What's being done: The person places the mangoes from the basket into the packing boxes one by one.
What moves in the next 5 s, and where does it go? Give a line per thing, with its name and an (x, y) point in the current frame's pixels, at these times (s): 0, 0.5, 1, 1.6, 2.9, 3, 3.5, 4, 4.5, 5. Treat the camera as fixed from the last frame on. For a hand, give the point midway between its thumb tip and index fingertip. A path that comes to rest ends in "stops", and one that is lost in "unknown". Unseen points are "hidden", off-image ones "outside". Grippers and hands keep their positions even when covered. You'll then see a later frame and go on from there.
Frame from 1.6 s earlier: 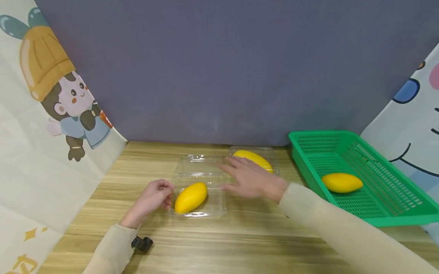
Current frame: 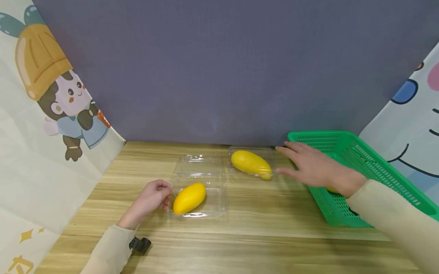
yellow mango: (333, 189) (333, 189) (333, 189) (333, 189) (333, 189) (333, 189) (333, 189) (341, 182) (339, 179) (339, 177)
right hand: (280, 159) (302, 155) (317, 155) (328, 163) (332, 170) (332, 170) (332, 175) (335, 182) (332, 178) (331, 173)

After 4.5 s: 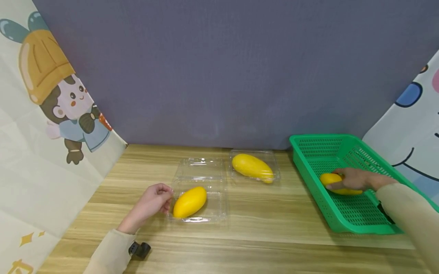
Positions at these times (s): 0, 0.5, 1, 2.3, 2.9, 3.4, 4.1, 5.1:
yellow mango: (340, 184) (339, 182) (340, 178) (337, 164) (325, 159) (312, 158) (297, 158) (273, 166)
right hand: (335, 181) (334, 177) (335, 172) (335, 157) (322, 154) (309, 155) (293, 159) (269, 167)

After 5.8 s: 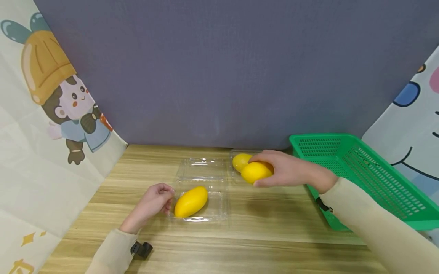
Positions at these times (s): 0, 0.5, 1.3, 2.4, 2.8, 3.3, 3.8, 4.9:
yellow mango: (257, 173) (247, 179) (233, 190) (217, 201) (212, 203) (208, 204) (207, 206) (212, 207)
right hand: (253, 175) (243, 181) (228, 192) (213, 203) (208, 206) (205, 207) (203, 207) (210, 207)

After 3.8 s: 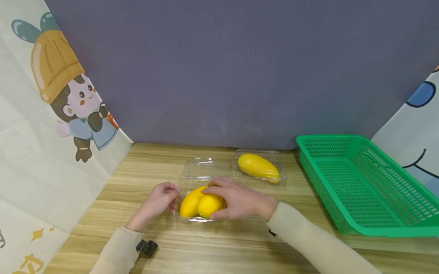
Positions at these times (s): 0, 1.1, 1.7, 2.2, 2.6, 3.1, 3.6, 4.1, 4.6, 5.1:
clear plastic clamshell box: (204, 193) (204, 193) (204, 194) (201, 193) (200, 193) (197, 193) (195, 193) (193, 192) (193, 192) (194, 188)
left hand: (180, 194) (181, 194) (181, 194) (177, 194) (174, 193) (171, 193) (169, 194) stops
right hand: (207, 206) (214, 207) (214, 203) (219, 190) (221, 180) (223, 171) (221, 171) (221, 173) (221, 177) (222, 172)

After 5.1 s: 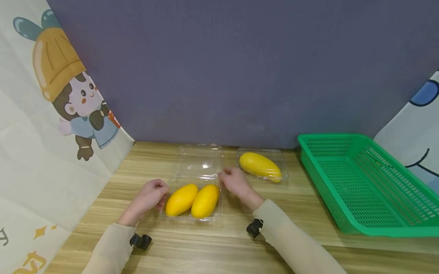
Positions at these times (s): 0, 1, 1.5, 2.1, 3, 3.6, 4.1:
clear plastic clamshell box: (195, 187) (194, 184) (193, 186) (192, 192) (192, 197) stops
right hand: (223, 171) (224, 161) (225, 158) (224, 167) (222, 184) (222, 191) (222, 193)

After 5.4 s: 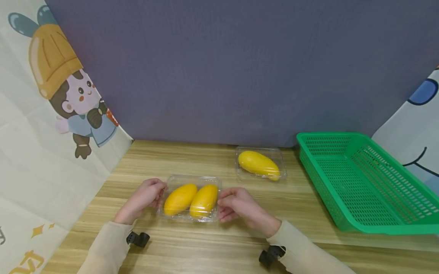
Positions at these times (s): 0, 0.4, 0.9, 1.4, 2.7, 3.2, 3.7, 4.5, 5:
yellow mango: (204, 202) (205, 201) (207, 197) (209, 195) (214, 191) (215, 189) (216, 187) (215, 183) (215, 176)
clear plastic clamshell box: (191, 199) (193, 198) (195, 194) (196, 193) (201, 190) (202, 188) (203, 186) (203, 181) (203, 174)
yellow mango: (180, 199) (182, 198) (184, 196) (185, 195) (191, 191) (193, 190) (193, 187) (193, 182) (193, 175)
left hand: (166, 189) (167, 189) (167, 192) (170, 193) (176, 189) (175, 204) (174, 205) (176, 197) (178, 188)
right hand: (220, 203) (220, 208) (223, 201) (225, 203) (229, 212) (230, 209) (230, 207) (228, 204) (227, 195)

